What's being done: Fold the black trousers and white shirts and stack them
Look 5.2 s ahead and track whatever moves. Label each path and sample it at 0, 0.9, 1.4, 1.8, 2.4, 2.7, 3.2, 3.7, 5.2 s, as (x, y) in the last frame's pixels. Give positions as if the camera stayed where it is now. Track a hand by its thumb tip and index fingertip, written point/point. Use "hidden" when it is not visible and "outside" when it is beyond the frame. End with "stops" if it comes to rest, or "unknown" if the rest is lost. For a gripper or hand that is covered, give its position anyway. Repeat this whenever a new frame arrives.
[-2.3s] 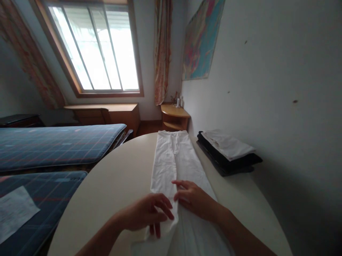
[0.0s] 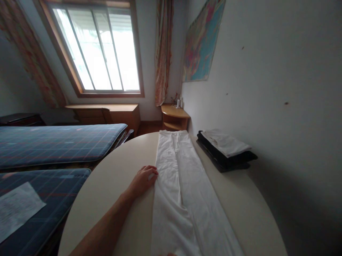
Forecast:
long white shirt: (181, 186) (181, 179) (180, 177) (179, 178) (182, 180) stops
left hand: (156, 176)/(158, 176) (168, 160)/(173, 157) (173, 151)/(174, 153) (172, 152)/(176, 152) (180, 181)/(183, 179) (181, 192)/(181, 193) (183, 193)/(187, 193) (181, 196)/(190, 194) (187, 192)/(189, 194)

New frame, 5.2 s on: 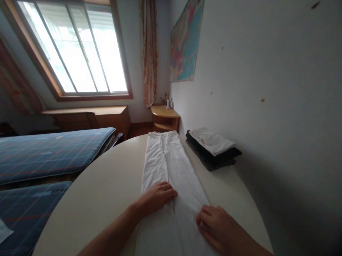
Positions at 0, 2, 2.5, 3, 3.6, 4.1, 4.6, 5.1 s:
left hand: (176, 197)/(178, 199) (177, 173)/(174, 161) (174, 168)/(170, 157) (173, 160)/(171, 152) (171, 157)/(170, 151) (167, 157)/(168, 154) (169, 162)/(172, 158) (169, 163)/(171, 159)

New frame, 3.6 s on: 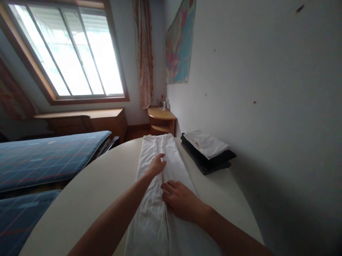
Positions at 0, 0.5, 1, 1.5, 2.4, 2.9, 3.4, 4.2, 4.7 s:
long white shirt: (165, 188) (164, 186) (165, 186) (165, 186) (165, 187) (166, 192) stops
left hand: (165, 161)/(164, 155) (161, 161)/(162, 158) (162, 167)/(166, 162) (163, 168)/(165, 163) (166, 171)/(165, 163) (166, 189)/(168, 176) (166, 253)/(177, 253) outside outside
right hand: (168, 203)/(165, 201) (186, 177)/(186, 179) (189, 177)/(189, 180) (190, 179)/(193, 183) (200, 205)/(205, 207) (213, 247)/(218, 247) outside/(215, 249) (221, 246)/(223, 255) (213, 227)/(216, 237)

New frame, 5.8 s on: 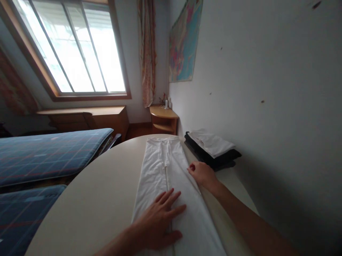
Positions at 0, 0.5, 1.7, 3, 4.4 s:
long white shirt: (168, 198) (168, 195) (167, 195) (165, 193) (167, 184)
left hand: (178, 241)/(188, 208) (177, 241)/(187, 208) (178, 244)/(188, 209) (175, 236)/(181, 240) (160, 210)/(168, 186)
right hand: (189, 169)/(190, 170) (187, 165)/(188, 168) (178, 170)/(177, 160) (158, 161)/(160, 158) (157, 146)/(156, 144)

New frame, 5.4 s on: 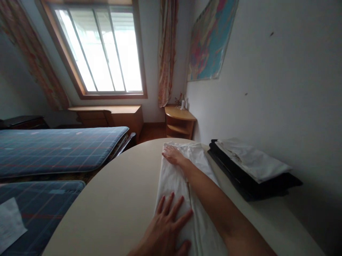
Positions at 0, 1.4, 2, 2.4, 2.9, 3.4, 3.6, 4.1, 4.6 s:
long white shirt: (190, 204) (191, 212) stops
left hand: (184, 249)/(194, 212) (188, 245)/(192, 208) (187, 245)/(191, 208) (187, 244)/(191, 208) (174, 210)/(173, 188) (175, 212)/(169, 188) (175, 212)/(169, 188) (174, 210)/(165, 188) (172, 209)/(166, 188)
right hand: (163, 153)/(164, 149) (181, 162)/(181, 163) (179, 161)/(181, 163) (180, 158)/(181, 159) (181, 159)/(180, 159) (180, 164)/(179, 159) (181, 162)/(179, 157) (179, 161)/(181, 159) (174, 173)/(179, 163)

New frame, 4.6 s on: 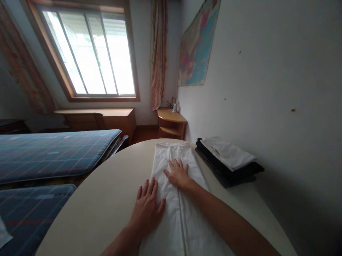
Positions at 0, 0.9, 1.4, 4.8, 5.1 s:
long white shirt: (180, 202) (178, 194) (180, 204) (182, 215) (180, 208)
left hand: (162, 199)/(157, 182) (180, 231)/(179, 200) (185, 239)/(183, 206) outside unknown
right hand: (164, 169)/(169, 161) (169, 173)/(166, 166) (188, 229)/(183, 203) unknown

